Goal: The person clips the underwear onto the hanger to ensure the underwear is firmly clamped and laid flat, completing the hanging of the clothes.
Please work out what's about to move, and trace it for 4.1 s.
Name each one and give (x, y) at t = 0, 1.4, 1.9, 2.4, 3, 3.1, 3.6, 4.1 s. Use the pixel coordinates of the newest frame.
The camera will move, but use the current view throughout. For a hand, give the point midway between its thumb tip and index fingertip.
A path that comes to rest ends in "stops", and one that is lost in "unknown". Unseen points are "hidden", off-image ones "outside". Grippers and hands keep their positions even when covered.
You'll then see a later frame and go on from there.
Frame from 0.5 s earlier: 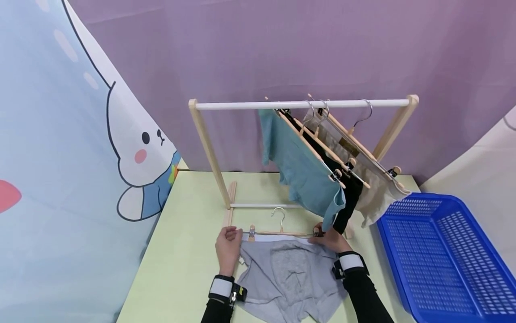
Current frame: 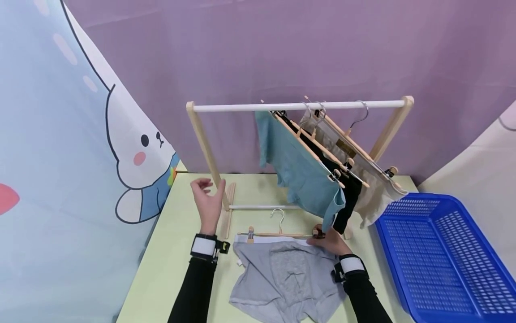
gray boxer briefs: (287, 278) (282, 272) (274, 274) (269, 273) (266, 273) (266, 272) (265, 245) hidden
wooden clip hanger: (281, 234) (284, 233) (277, 234) (269, 231) (264, 234) (264, 233) (267, 213) hidden
left hand: (214, 180) (212, 145) stops
right hand: (312, 239) (308, 241) (300, 244) (292, 242) (289, 245) (289, 245) (294, 231) unknown

